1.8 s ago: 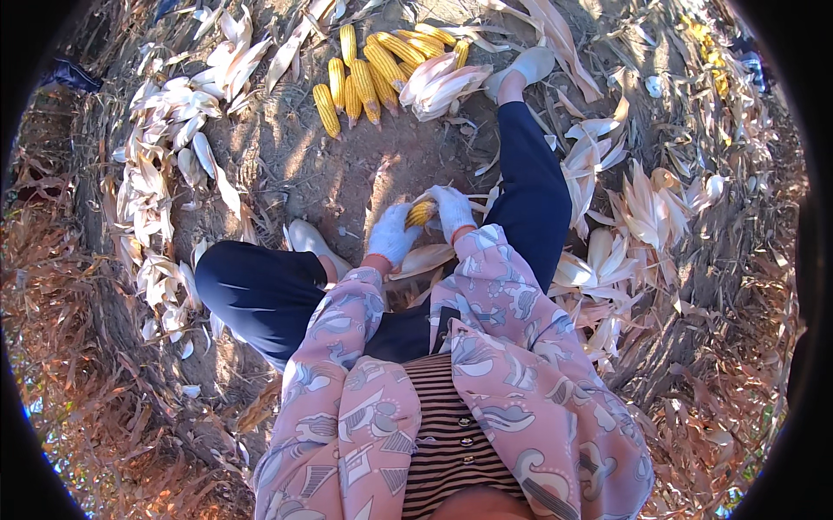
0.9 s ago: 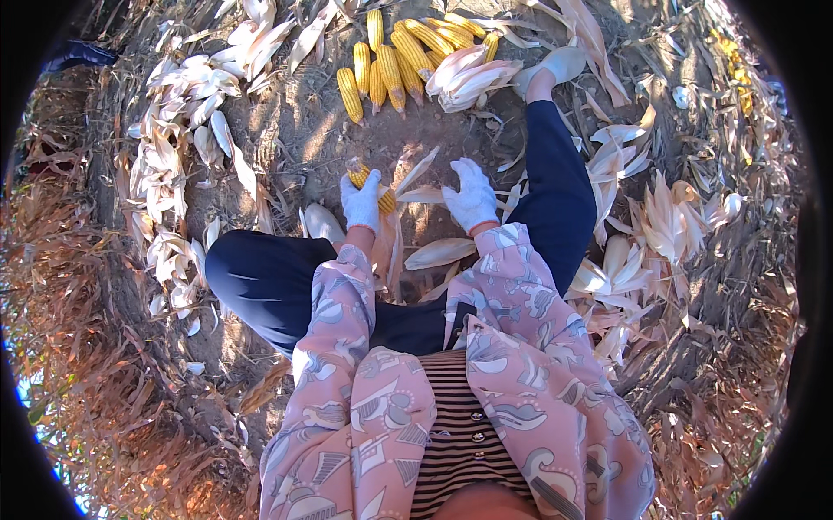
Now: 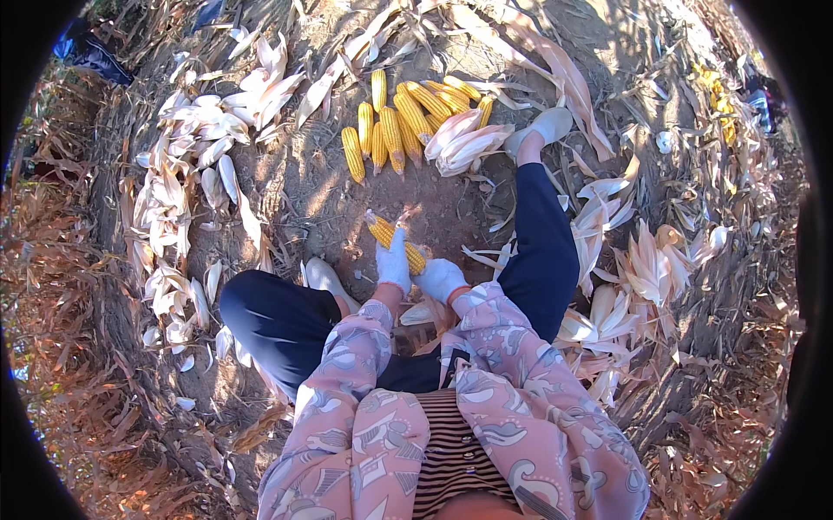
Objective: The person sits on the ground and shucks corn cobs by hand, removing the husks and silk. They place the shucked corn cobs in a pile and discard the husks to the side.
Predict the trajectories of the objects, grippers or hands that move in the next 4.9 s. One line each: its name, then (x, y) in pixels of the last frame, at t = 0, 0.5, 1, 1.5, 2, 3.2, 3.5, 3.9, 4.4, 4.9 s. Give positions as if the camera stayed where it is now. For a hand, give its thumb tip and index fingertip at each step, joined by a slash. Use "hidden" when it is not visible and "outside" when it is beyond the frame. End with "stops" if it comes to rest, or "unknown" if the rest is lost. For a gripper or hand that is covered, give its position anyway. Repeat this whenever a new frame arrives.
shucked yellow corn cob: (397, 244) (376, 253) (385, 173) (389, 90) stops
corn ear in pale husk: (229, 178) (229, 178) (229, 178) (229, 178) (229, 178) (304, 206) (316, 207) (312, 203) (327, 194) (440, 218)
long dry tan leaf: (250, 221) (250, 221) (250, 221) (262, 227) (272, 231) stops
left hand: (400, 231)/(395, 231) (379, 242)/(378, 248) (395, 168)/(388, 170) (261, 159)/(256, 151) (244, 215)/(242, 219) (361, 207)/(363, 194) (400, 256)/(391, 252) (348, 215)/(346, 214) (328, 211)/(326, 200) (408, 220)/(411, 208)
right hand: (412, 274)/(422, 274) (433, 279)/(437, 267) (421, 299)/(427, 287) (420, 303)/(425, 291) (407, 309)/(411, 306) (424, 294)/(428, 278) (437, 302)/(439, 288) (401, 299)/(409, 288) (400, 293)/(401, 282) (458, 222)/(435, 228)

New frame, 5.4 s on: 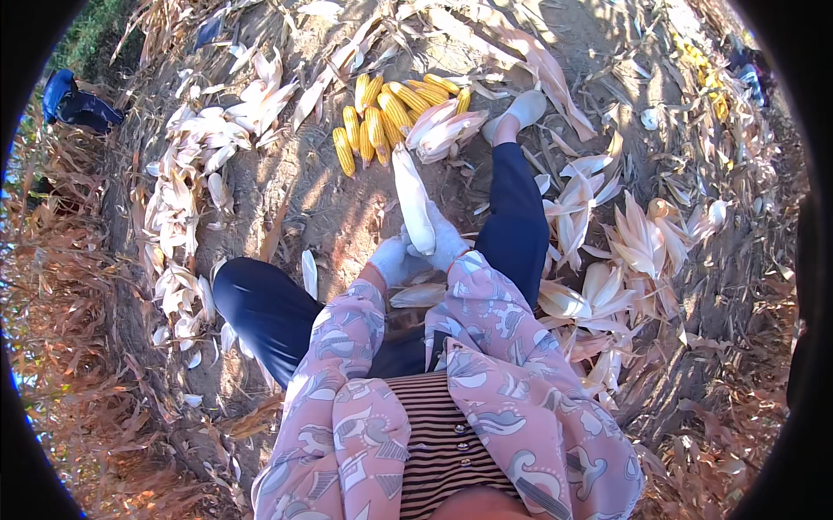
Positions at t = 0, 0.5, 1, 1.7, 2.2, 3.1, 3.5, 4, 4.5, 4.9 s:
corn ear in pale husk: (414, 200) (410, 217) (433, 226) (436, 221) (410, 232) (442, 203) (452, 203) (454, 204) (434, 212) (424, 207)
broad pale husk leaf: hidden hidden hidden (414, 207) (459, 256) (403, 210) (420, 219) (402, 206) (339, 187) (395, 112)
left hand: (412, 232)/(424, 234) (407, 213)/(412, 210) (433, 235)/(426, 222) (398, 232)/(379, 208) (421, 250)/(431, 236) (386, 216)/(404, 224) (405, 240)/(387, 214) (374, 226)/(373, 219) (318, 190)/(318, 187) (371, 129)/(373, 127)
right hand: (435, 197)/(409, 209) (431, 230)/(426, 232) (455, 206)/(448, 206) (473, 204)/(460, 202) (430, 216)/(409, 225) (452, 210)/(436, 205) (460, 205)/(449, 196) (455, 206)/(452, 205) (432, 217)/(429, 214) (421, 217)/(421, 212)

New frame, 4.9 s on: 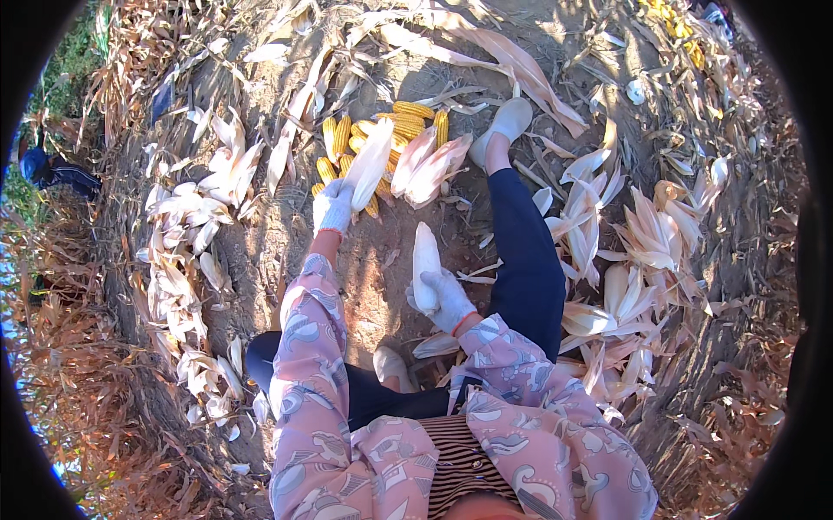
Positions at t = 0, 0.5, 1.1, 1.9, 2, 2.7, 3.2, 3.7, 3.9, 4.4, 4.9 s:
corn ear in pale husk: (426, 266) (420, 266) (423, 257) (386, 283) (390, 281) (416, 300) (434, 314) (403, 286) (407, 286) (426, 279) (403, 285)
broad pale husk leaf: (368, 164) (411, 156) stops
left hand: (348, 188)/(350, 184) (399, 163)/(388, 153) (358, 203)/(362, 199) (376, 274)/(388, 266) (379, 275)/(389, 266) (403, 297)/(402, 277) (435, 313)/(431, 295) (396, 286)/(398, 275) (397, 286)/(402, 275) (407, 280)/(409, 271) (393, 278)/(399, 270)
right hand: (424, 277)/(423, 267) (418, 279)/(418, 268) (417, 276)/(424, 258) (422, 295)/(422, 282) (421, 297)/(418, 284) (435, 260)/(429, 251) (447, 265)/(446, 258) (417, 307)/(427, 290) (419, 307)/(411, 300) (424, 301)/(430, 294) (425, 304)/(425, 293)

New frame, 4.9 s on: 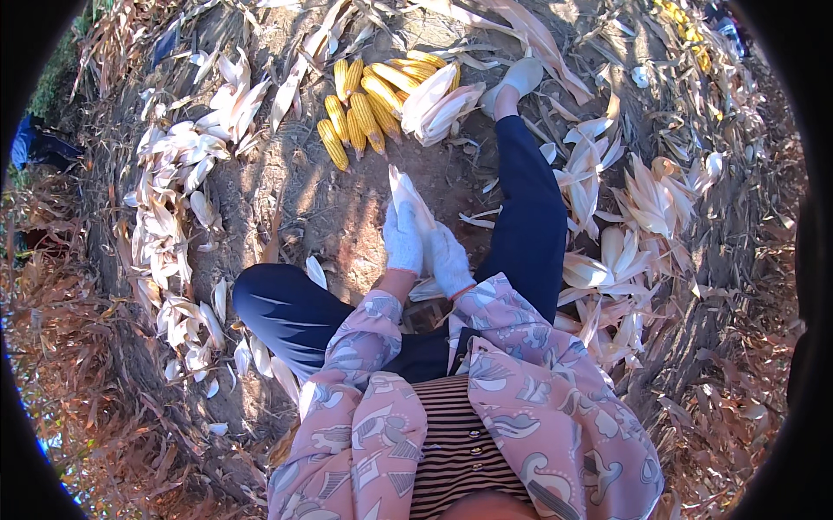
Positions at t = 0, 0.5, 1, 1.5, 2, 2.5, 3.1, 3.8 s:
left hand: (403, 203)/(408, 198) (388, 193)/(395, 187) (398, 196)/(399, 187) (387, 205)/(396, 197) (381, 209)/(389, 201) (381, 207)/(390, 200) (390, 205)/(405, 199) (398, 210)/(413, 209)
right hand: (434, 231)/(432, 224) (442, 223)/(442, 214) (432, 227)/(444, 209) (418, 245)/(441, 209) (415, 252)/(430, 216) (416, 256)/(425, 223) (429, 257)/(430, 218) (433, 249)/(428, 220)

